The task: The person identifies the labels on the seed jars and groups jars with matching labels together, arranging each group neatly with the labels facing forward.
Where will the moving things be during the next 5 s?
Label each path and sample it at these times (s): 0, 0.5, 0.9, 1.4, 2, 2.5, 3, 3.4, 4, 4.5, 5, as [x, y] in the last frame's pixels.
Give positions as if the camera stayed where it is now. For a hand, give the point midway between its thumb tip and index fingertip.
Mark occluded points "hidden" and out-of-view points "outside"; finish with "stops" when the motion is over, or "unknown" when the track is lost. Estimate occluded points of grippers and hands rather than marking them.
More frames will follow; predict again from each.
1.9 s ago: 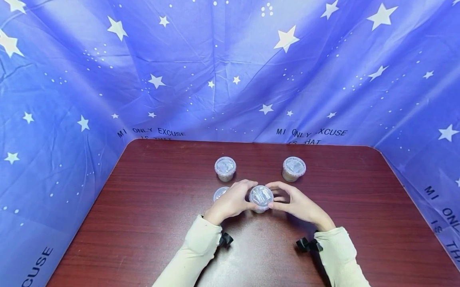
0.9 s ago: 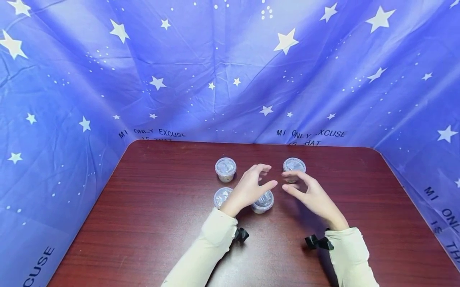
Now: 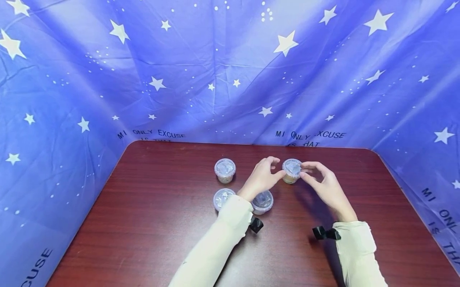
clear seed jar with yellow label: [292, 171] [292, 171] [293, 170] [294, 169] [295, 166] [293, 165] [288, 164] [283, 164] [270, 169] [261, 174] [256, 177]
left hand: [286, 166] [291, 164] [292, 167] [294, 168] [294, 164] [291, 161] [287, 159] [281, 159] [268, 163] [257, 167] [249, 167]
right hand: [305, 170] [310, 168] [308, 169] [305, 170] [307, 167] [306, 165] [302, 163] [296, 162] [285, 165] [277, 169] [271, 170]

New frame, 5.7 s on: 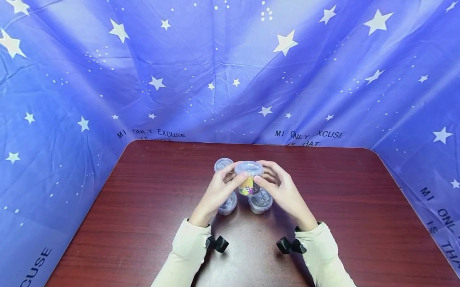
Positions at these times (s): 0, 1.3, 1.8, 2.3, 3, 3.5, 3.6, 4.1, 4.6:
left hand: [249, 169] [246, 170] [242, 169] [241, 170] [242, 171] [239, 170] stops

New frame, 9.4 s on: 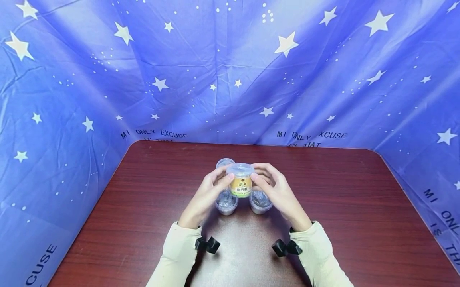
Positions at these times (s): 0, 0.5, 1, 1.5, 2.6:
clear seed jar with yellow label: [241, 180] [241, 180] [245, 179] [248, 173] [252, 172]
left hand: [237, 171] [237, 170] [241, 169] [244, 165] [249, 164]
right hand: [254, 171] [255, 172] [257, 171] [259, 166] [262, 166]

